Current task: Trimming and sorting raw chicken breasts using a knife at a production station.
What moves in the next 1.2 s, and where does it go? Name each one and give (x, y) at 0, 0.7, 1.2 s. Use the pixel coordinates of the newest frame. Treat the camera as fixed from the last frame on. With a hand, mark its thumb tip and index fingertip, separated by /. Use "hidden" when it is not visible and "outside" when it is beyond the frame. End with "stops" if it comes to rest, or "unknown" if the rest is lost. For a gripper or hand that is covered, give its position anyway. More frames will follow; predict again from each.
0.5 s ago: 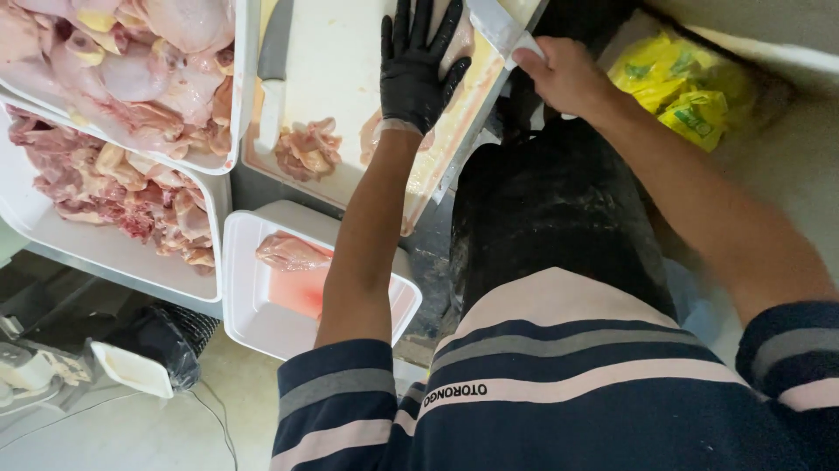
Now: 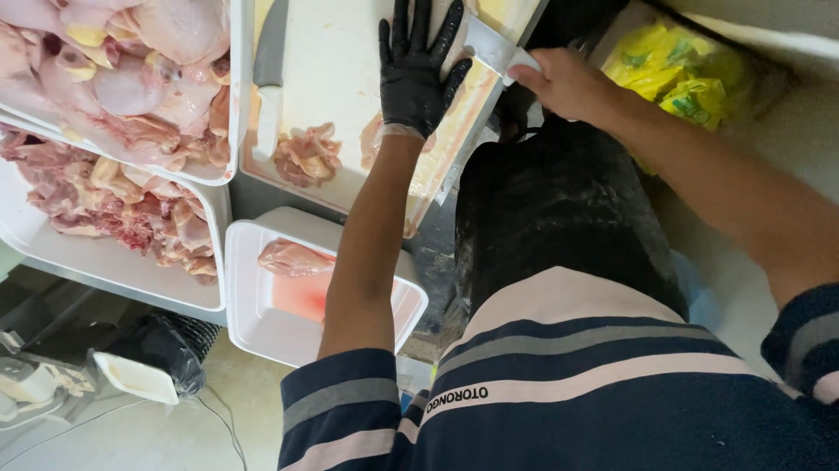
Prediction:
white-handled knife with shiny blade: (499, 54) (510, 83) (510, 87)
right hand: (514, 74)/(536, 92) (525, 97)/(551, 111) (523, 106)/(553, 108)

